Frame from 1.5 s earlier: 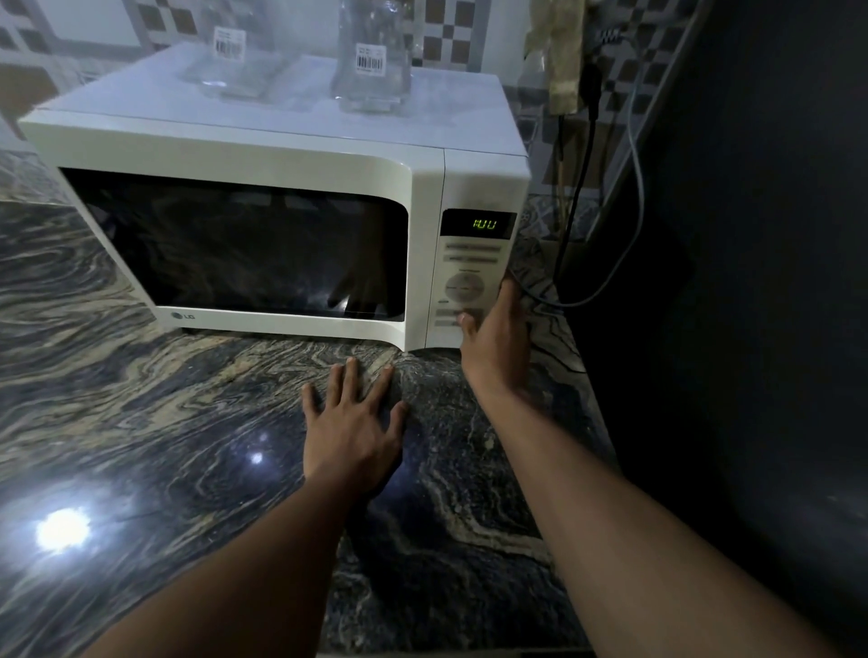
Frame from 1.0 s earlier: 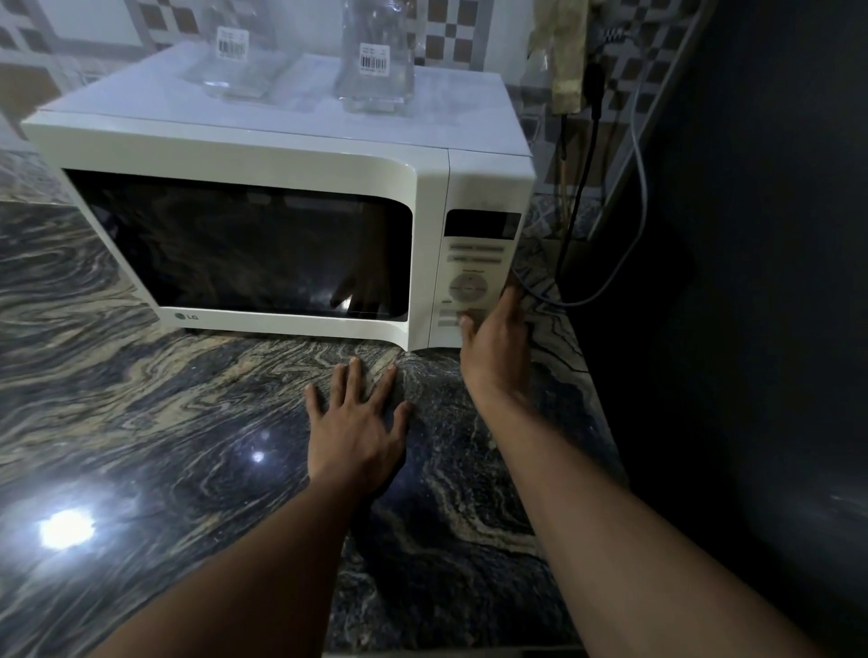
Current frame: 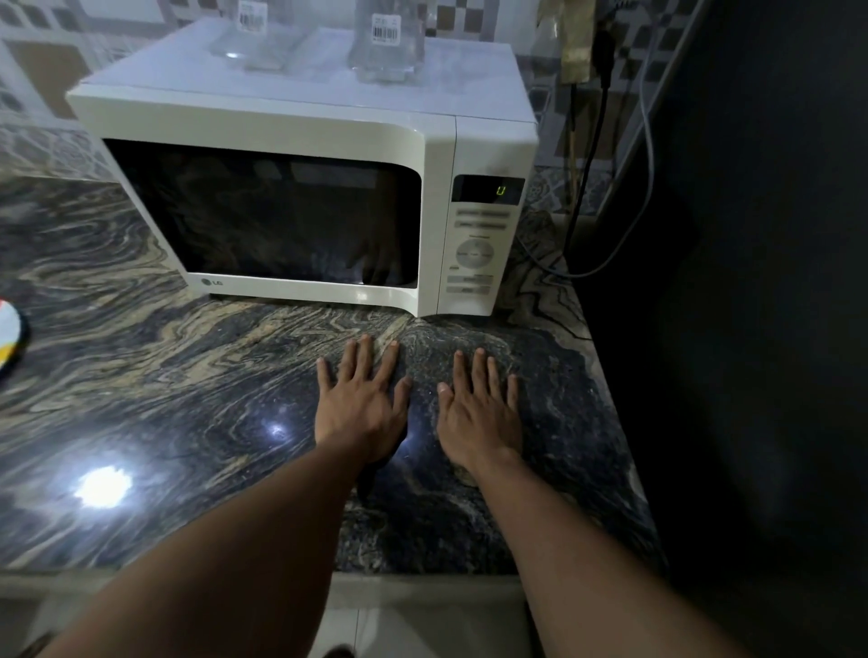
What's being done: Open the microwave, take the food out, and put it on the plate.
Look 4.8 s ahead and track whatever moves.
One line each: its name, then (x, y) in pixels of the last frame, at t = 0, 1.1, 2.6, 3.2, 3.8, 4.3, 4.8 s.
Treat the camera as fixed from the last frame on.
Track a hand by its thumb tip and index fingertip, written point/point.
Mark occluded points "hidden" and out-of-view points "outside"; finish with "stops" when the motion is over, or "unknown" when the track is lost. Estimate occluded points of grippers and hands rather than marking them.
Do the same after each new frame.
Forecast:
left hand: (406, 374)/(391, 334) (406, 376)/(391, 336) (439, 370)/(421, 328) (438, 371)/(419, 332) (435, 208)/(428, 226) (421, 210)/(417, 239) (423, 211)/(427, 237)
right hand: (446, 381)/(464, 347) (446, 381)/(463, 346) (474, 289)/(498, 282) (485, 256)/(523, 221) (496, 141)/(492, 119) (492, 125)/(502, 128) (490, 126)/(500, 124)

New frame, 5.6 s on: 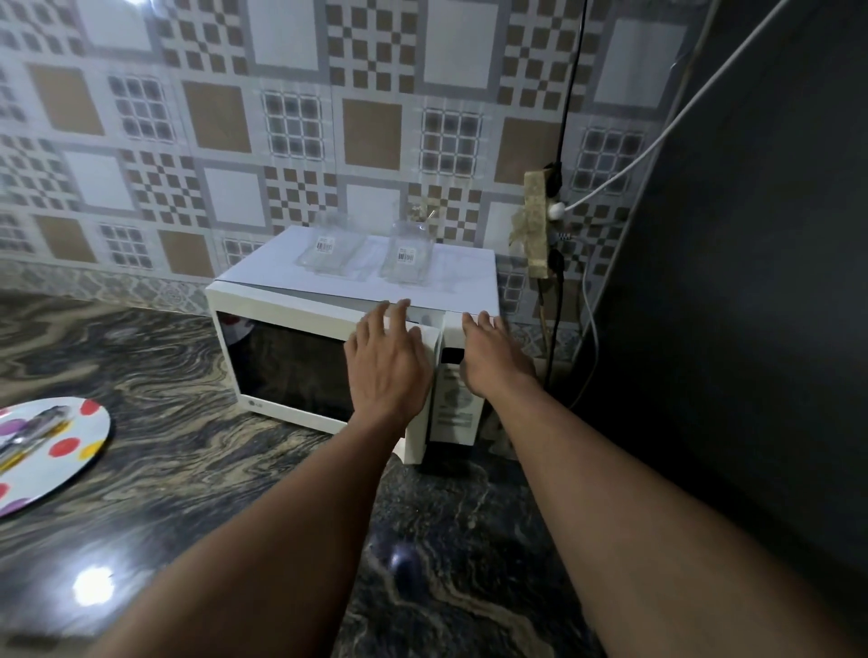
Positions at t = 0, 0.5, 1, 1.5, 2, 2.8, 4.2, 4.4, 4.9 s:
white microwave door with dark window: (315, 370) (297, 389) (226, 442) (150, 433) (137, 425) (129, 427) (120, 411) stops
left hand: (413, 328)/(405, 305) (393, 362)/(399, 351) (239, 420)/(234, 433) (35, 466)/outside outside outside outside outside outside
right hand: (476, 358)/(471, 307) (455, 351)/(456, 330) (263, 372)/(251, 336) (96, 413)/(82, 366) (79, 420)/(64, 358) outside/(44, 375) outside outside outside/(24, 432)

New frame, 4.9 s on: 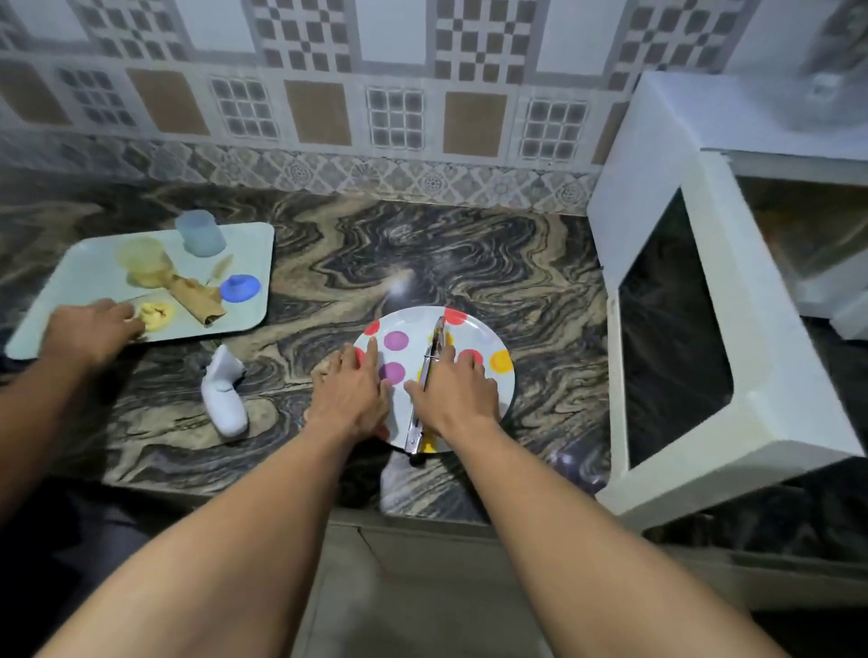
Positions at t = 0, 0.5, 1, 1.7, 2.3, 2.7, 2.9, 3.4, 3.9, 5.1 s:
white polka-dot plate: (430, 377) (432, 378) (437, 367) (425, 365) (412, 378) (441, 502) (465, 605) outside outside (828, 427)
metal tongs: (426, 383) (441, 369) (457, 340) (460, 328) (461, 324) (481, 392) (499, 446) outside outside outside
left hand: (387, 376)/(368, 337) (392, 375)/(360, 359) (386, 345)/(376, 321) (372, 347)/(363, 312) (361, 346)/(333, 318) (359, 461)/(304, 416) (358, 548)/(280, 496) outside outside (802, 410)/(750, 377)
right hand: (411, 380)/(453, 348) (437, 383)/(449, 375) (465, 357)/(472, 351) (473, 358)/(481, 343) (488, 355)/(483, 346) (542, 443)/(520, 414) (566, 509)/(550, 461) outside outside outside

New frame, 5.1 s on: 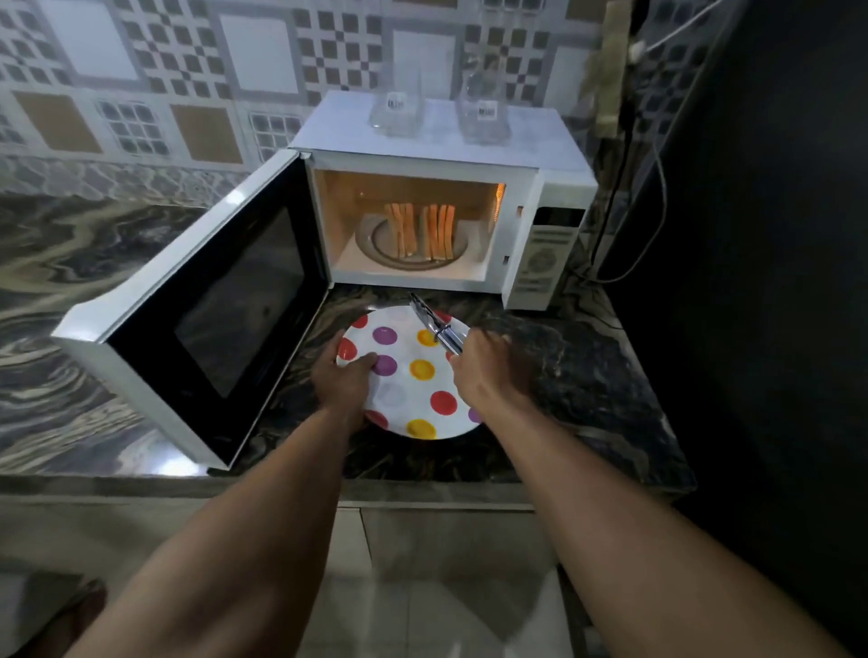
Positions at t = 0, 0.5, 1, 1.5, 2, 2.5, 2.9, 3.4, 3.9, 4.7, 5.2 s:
metal tongs: (446, 335) (435, 340) (432, 339) (421, 320) (433, 282) (435, 297) (442, 281) (442, 255) (443, 251) (450, 314) (450, 379)
sliced bread sandwich: (439, 231) (439, 231) (439, 231) (439, 231) (439, 231) (439, 231) (439, 231) (439, 231) (444, 230) (444, 278) (437, 339)
left hand: (378, 357)/(353, 334) (378, 355)/(355, 337) (383, 367)/(347, 354) (420, 292)/(422, 293) (437, 261)/(440, 259) (390, 302)/(384, 303) (379, 370)/(348, 340) (379, 360)/(349, 336) (379, 361)/(348, 333) (382, 374)/(344, 351) (388, 371)/(345, 353)
right hand: (460, 351)/(465, 348) (446, 348)/(455, 344) (439, 351)/(450, 354) (417, 337)/(420, 335) (427, 315)/(424, 317) (437, 319)/(439, 327) (436, 289)/(452, 302) (435, 266)/(451, 275) (443, 260)/(454, 267) (455, 327)/(472, 334) (451, 392)/(470, 397)

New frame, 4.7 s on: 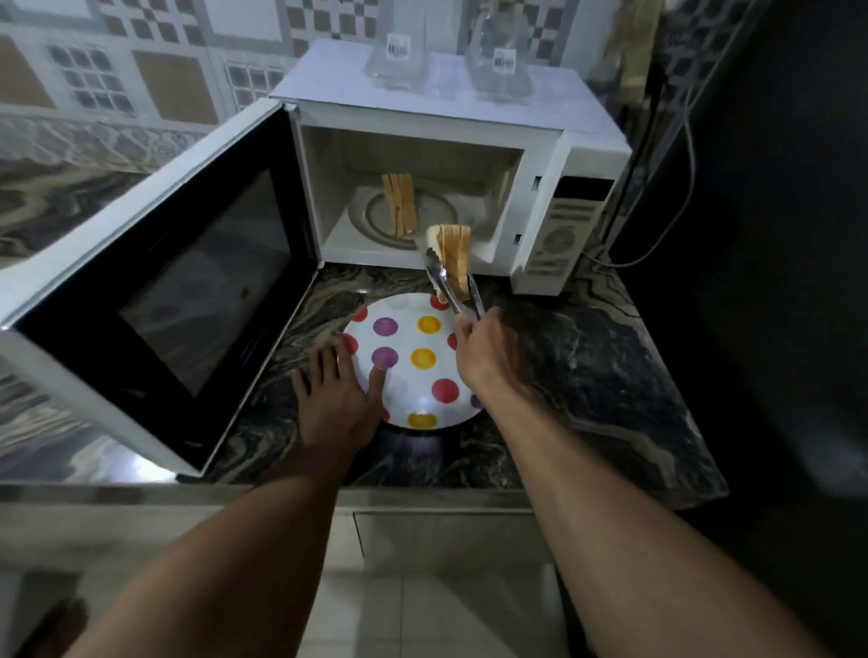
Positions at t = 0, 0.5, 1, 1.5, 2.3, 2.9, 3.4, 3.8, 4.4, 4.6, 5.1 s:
metal tongs: (458, 298) (458, 373) (454, 380) (473, 345) (407, 214) (409, 209) (406, 211) (409, 279) (422, 351) stops
sliced bread sandwich: (450, 258) (442, 328) stops
sliced bread sandwich: (400, 204) (400, 204) (400, 204) (400, 204) (400, 204) (403, 198) (396, 195) (399, 259) (412, 331) (412, 334) (416, 339)
left hand: (380, 366)/(336, 339) (386, 363)/(337, 342) (389, 363)/(337, 342) (388, 361)/(339, 341) (384, 349)/(346, 324) (384, 345)/(346, 326) (378, 344)/(345, 323) (366, 365)/(341, 334) (377, 367)/(351, 340) stops
right hand: (465, 313)/(483, 321) (460, 388)/(480, 393) (450, 398)/(488, 390) (471, 363)/(502, 366) (418, 224)/(415, 237) (425, 218)/(420, 230) (407, 215)/(419, 234) (417, 287)/(438, 294) (423, 363)/(446, 358) (422, 371)/(451, 357) (416, 360)/(452, 352)

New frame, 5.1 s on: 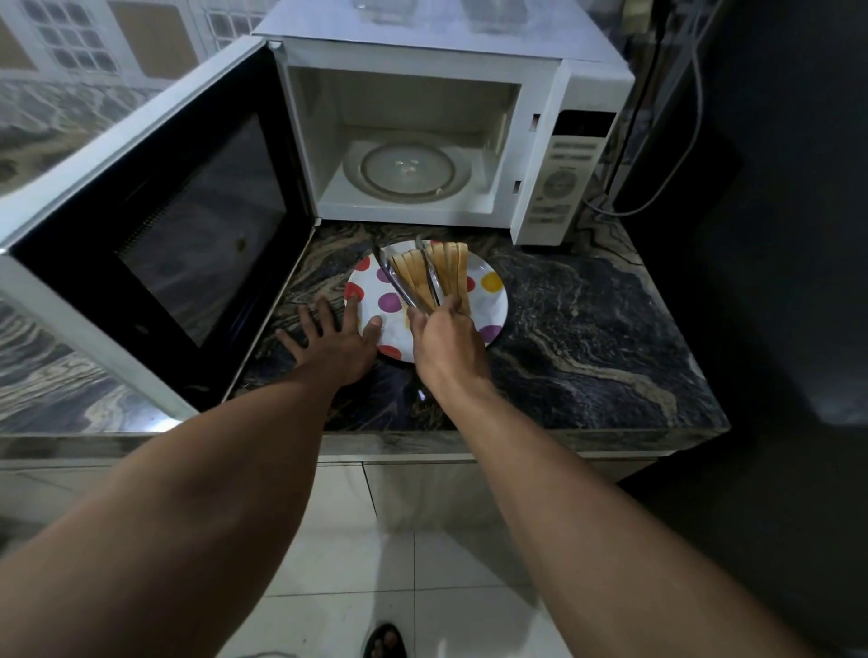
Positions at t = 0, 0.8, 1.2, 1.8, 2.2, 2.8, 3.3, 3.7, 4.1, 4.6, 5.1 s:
metal tongs: (420, 296) (435, 234) (440, 203) (452, 179) (450, 176) (461, 204) (459, 213) (452, 229) (400, 264) (380, 318) (392, 315)
left hand: (378, 317)/(352, 292) (405, 206)/(411, 244) (444, 186)/(444, 195) (454, 153)/(454, 160) (451, 149)/(452, 157) (464, 173)/(465, 191) (464, 184)/(470, 192) (455, 206)/(451, 200) (412, 239)/(404, 239) (408, 290)/(381, 296) (388, 286)/(367, 282)
right hand: (416, 305)/(452, 298) (445, 245)/(434, 264) (434, 277)/(439, 263) (453, 253)/(462, 260) (453, 267)/(459, 255) (463, 214)/(463, 210) (451, 226)/(448, 195) (454, 244)/(447, 215) (496, 265)/(512, 242) (485, 298)/(494, 263) (470, 293)/(481, 271)

